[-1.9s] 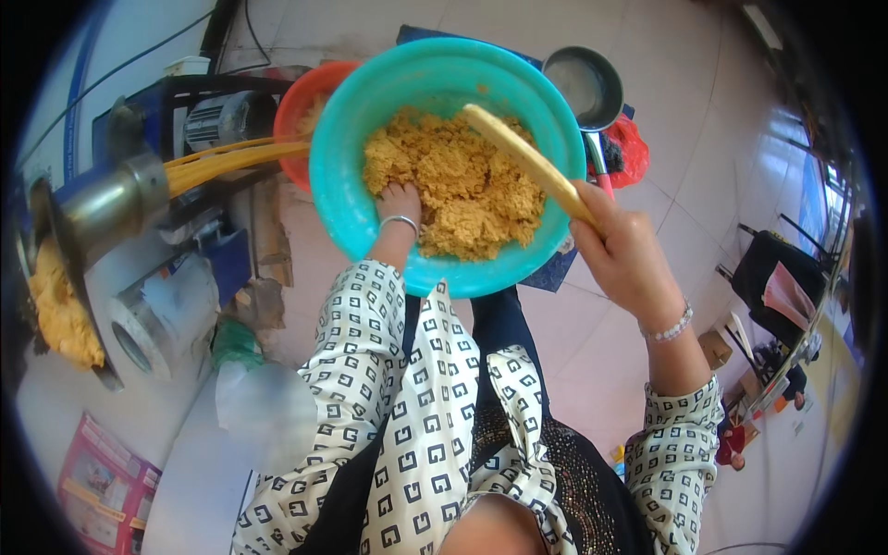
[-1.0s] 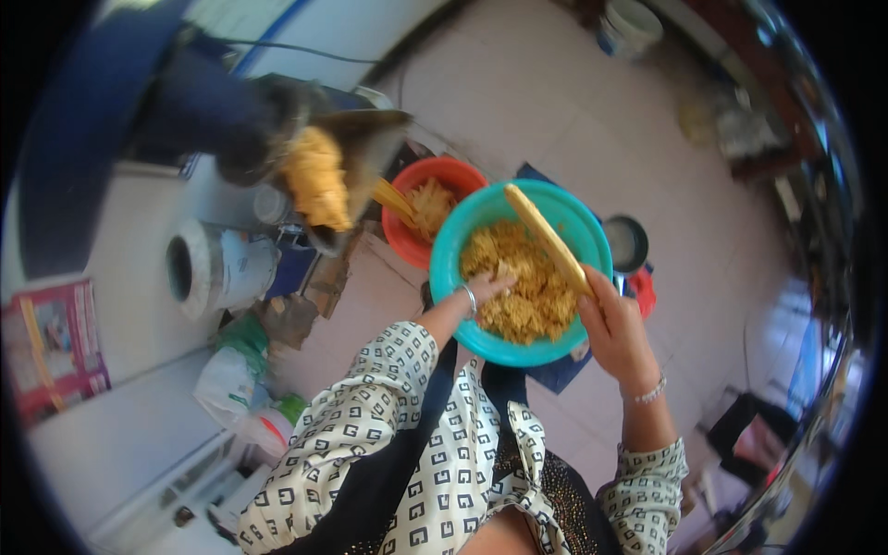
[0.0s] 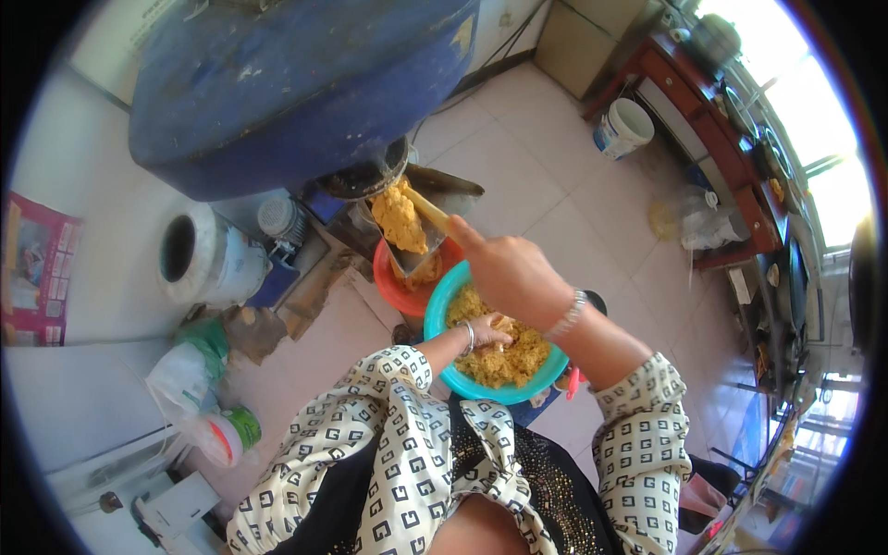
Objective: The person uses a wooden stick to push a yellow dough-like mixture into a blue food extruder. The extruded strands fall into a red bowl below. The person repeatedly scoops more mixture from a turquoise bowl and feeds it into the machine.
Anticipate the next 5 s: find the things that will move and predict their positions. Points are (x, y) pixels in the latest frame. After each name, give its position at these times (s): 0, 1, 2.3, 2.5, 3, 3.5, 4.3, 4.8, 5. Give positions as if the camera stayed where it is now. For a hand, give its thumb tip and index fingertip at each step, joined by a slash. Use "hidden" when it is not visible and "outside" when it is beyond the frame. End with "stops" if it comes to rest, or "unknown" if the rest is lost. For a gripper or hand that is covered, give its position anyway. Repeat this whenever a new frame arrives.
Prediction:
wooden stick: (430, 211) (437, 239) (516, 225) (510, 229) (469, 221) (465, 210) (473, 228) (462, 220) (476, 220)
lump of yellow dough: (501, 330) (512, 330) (438, 187) (446, 201) (421, 213) stops
left hand: (517, 337)/(513, 321) (516, 323)/(518, 324) (446, 207)/(441, 192) (466, 223)/(458, 185) (472, 256)/(460, 223) (465, 256)/(458, 219) (464, 259)/(453, 220) (456, 258)/(448, 220) (465, 261)/(455, 221)
right hand: (481, 269)/(462, 219) (508, 311)/(473, 256) (555, 268)/(539, 233) (545, 273)/(532, 239) (506, 260)/(490, 227) (512, 245)/(490, 213) (528, 267)/(502, 233) (513, 254)/(490, 218) (520, 253)/(498, 219)

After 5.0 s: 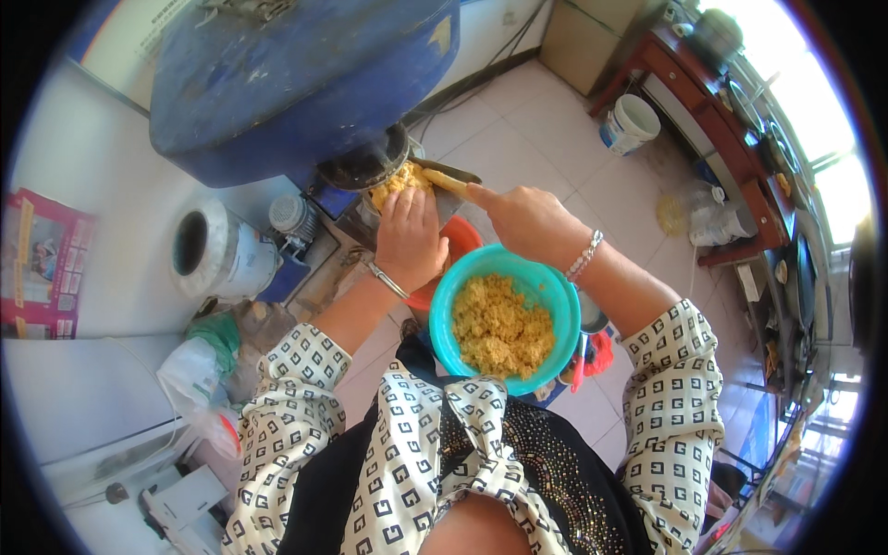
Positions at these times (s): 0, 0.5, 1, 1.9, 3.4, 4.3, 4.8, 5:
wooden stick: (451, 185) (429, 182) (442, 202) (436, 184) (454, 182) (446, 187) (476, 182) (461, 196)
lump of yellow dough: (400, 182) (392, 189) (403, 196) (402, 194) (408, 192) (413, 197) (409, 181) (417, 179)
left hand: (443, 239)/(430, 191) (447, 244)/(436, 198) (433, 248)/(412, 201) (442, 244)/(429, 199) (453, 250)/(438, 201) (462, 279)/(444, 220) (463, 225)/(439, 178) (457, 225)/(431, 179)
right hand: (502, 222)/(476, 184) (477, 216)/(450, 183) (508, 244)/(475, 205) (488, 228)/(463, 185) (511, 215)/(483, 176) (494, 235)/(469, 189) (534, 217)/(508, 184) (521, 241)/(493, 200)

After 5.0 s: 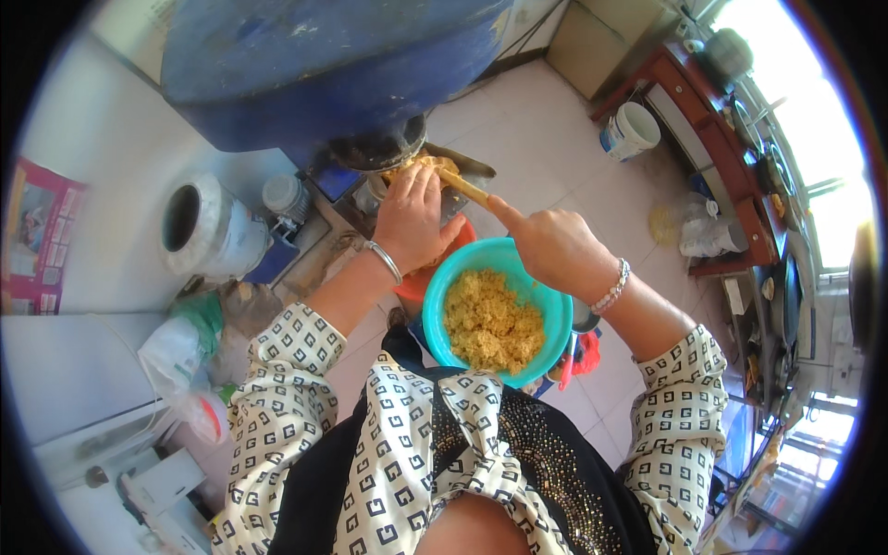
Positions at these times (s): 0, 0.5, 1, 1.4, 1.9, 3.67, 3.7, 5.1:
wooden stick: (466, 189) (479, 183) (456, 173) (442, 164) (446, 163) (555, 308) (564, 313) (619, 342)
lump of yellow dough: (423, 168) (418, 171) (417, 169) (414, 169) (419, 183) (485, 71) stops
left hand: (458, 217)/(436, 169) (453, 218)/(431, 189) (461, 227)/(438, 209) (462, 220)/(439, 208) (399, 207)/(378, 171) (469, 290)/(490, 278) (477, 290)/(496, 277) (497, 324)/(516, 292)
right hand: (523, 239)/(498, 196) (531, 237)/(508, 189) (505, 218)/(483, 178) (490, 193)/(461, 160) (496, 206)/(471, 165) (575, 359)/(578, 327) (578, 360)/(581, 329) (604, 376)/(610, 368)

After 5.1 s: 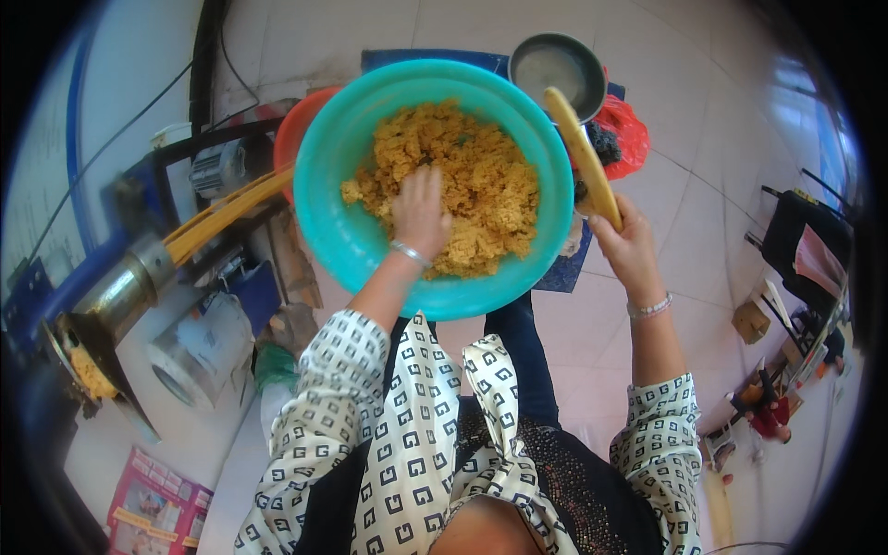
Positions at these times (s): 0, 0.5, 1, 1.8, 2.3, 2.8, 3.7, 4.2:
wooden stick: (583, 155) (586, 139) (611, 141) (557, 211) (579, 185) (583, 189) (624, 136) (598, 142)
metal saucepan with red handle: (556, 80) (552, 74) (574, 68) (488, 92) (506, 75) (508, 84) (578, 56) (555, 69)
left hand: (440, 213)/(424, 168) (427, 160)/(396, 159) (418, 177)/(409, 173) (456, 98)/(473, 98) (439, 174)/(435, 186) (475, 127)/(481, 130) (462, 171)/(468, 129) (452, 172)/(447, 141)
right hand: (591, 219)/(592, 195) (588, 195)/(578, 176) (605, 208)/(597, 185) (590, 275)/(583, 243) (596, 263)/(586, 226) (594, 270)/(587, 234) (612, 205)/(605, 179) (596, 202)/(589, 178)

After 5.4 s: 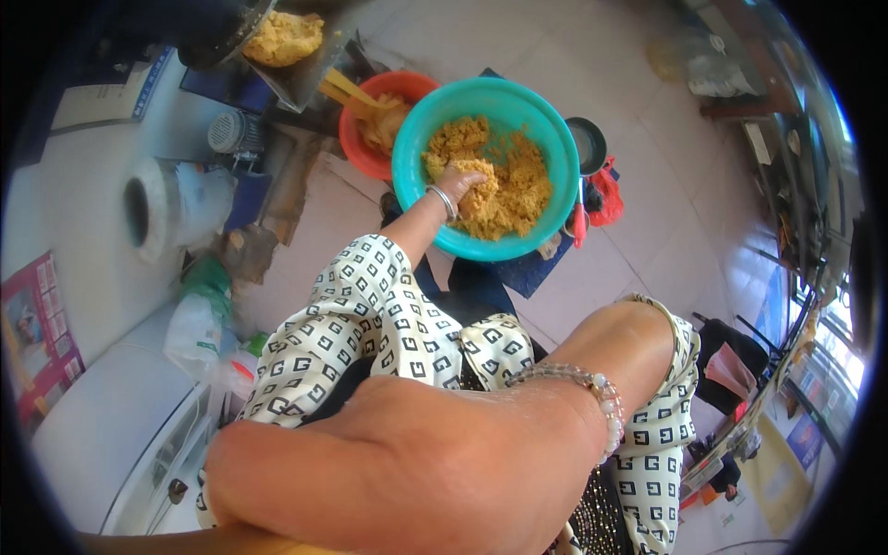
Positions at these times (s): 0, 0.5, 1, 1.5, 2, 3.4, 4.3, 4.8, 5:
wooden stick: (180, 544) outside outside outside (330, 23) outside outside outside outside
lump of yellow dough: (284, 37) (284, 37) (284, 37) (284, 37) (277, 28) (300, 16) (304, 8) stops
lump of yellow dough: (476, 185) (479, 175) (481, 173) (488, 176) (491, 174) (493, 176) (496, 189) (497, 182) (495, 176)
left hand: (487, 177)/(478, 167) (478, 162)/(492, 163) (487, 175)/(466, 154) (482, 154)/(494, 163) (496, 168)/(490, 150) (505, 170)/(499, 166) (510, 154)/(517, 166) (512, 165)/(513, 161) (508, 159)/(507, 156)
right hand: outside/(314, 537) outside/(293, 545) outside outside/(274, 511) (461, 81)/(398, 17) (419, 25)/outside (429, 20)/outside (436, 14)/outside (424, 9)/outside

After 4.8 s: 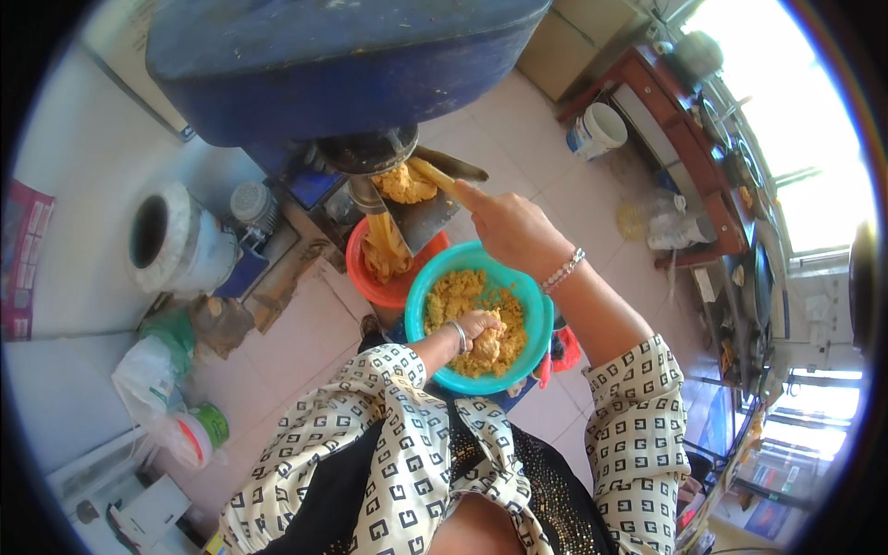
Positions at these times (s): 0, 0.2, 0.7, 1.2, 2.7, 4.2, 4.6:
wooden stick: (436, 176) (431, 175) (449, 206) (428, 192) (445, 188) (434, 182) (423, 177)
lump of yellow dough: (486, 337) (484, 333) (482, 321) (476, 321) (492, 324) (496, 333) (498, 322)
left hand: (499, 325)/(499, 323) (496, 321)/(496, 318) (486, 305)/(493, 311) (489, 320)/(488, 319) (504, 310)/(508, 315) (510, 320)/(513, 316) (509, 324)/(501, 306)
right hand: (482, 222)/(464, 186) (476, 216)/(454, 179) (511, 275)/(489, 218) (482, 263)/(459, 208) (481, 244)/(467, 193) (465, 216)/(450, 181) (462, 226)/(442, 185)

